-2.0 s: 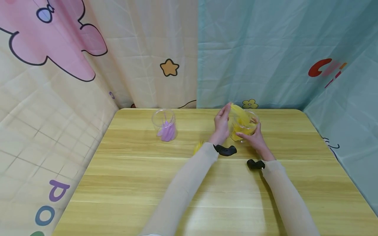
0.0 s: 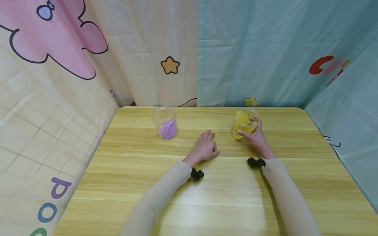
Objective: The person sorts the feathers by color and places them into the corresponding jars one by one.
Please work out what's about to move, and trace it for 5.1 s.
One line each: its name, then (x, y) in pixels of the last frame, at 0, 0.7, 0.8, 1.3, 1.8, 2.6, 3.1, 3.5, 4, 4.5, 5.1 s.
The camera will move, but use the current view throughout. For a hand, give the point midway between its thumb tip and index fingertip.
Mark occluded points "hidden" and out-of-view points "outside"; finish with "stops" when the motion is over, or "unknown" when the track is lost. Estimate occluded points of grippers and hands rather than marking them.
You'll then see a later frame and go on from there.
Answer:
yellow feather: (198, 165) (218, 142) (221, 134) (237, 110) (245, 117) hidden hidden hidden hidden hidden hidden
yellow feather: (198, 154) (198, 154) (198, 154) (198, 154) (198, 154) (198, 154) (198, 154) (198, 154) (197, 154) (198, 148) (225, 127)
left hand: (216, 154) (224, 128) (225, 120) (230, 93) (245, 105) (210, 121) (186, 136) (183, 143) (183, 148) (183, 148) (206, 126)

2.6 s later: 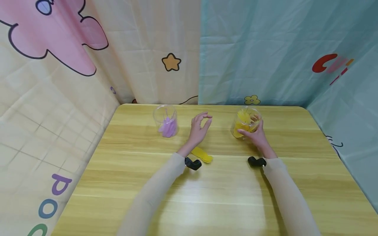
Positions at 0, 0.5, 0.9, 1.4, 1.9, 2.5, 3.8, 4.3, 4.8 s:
yellow feather: (201, 154) (201, 154) (201, 154) (200, 152) (202, 146) (226, 125) hidden hidden hidden
left hand: (211, 119) (187, 134) (184, 141) (184, 146) (184, 146) (207, 124) (226, 117) (196, 135) (184, 151)

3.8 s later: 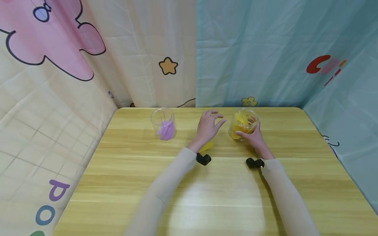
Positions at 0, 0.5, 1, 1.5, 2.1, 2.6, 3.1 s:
yellow feather: (206, 147) (206, 147) (206, 147) (199, 148) (220, 126) (241, 115) (243, 118)
left hand: (224, 119) (194, 137) (182, 154) (182, 154) (201, 131) (222, 118) (232, 117)

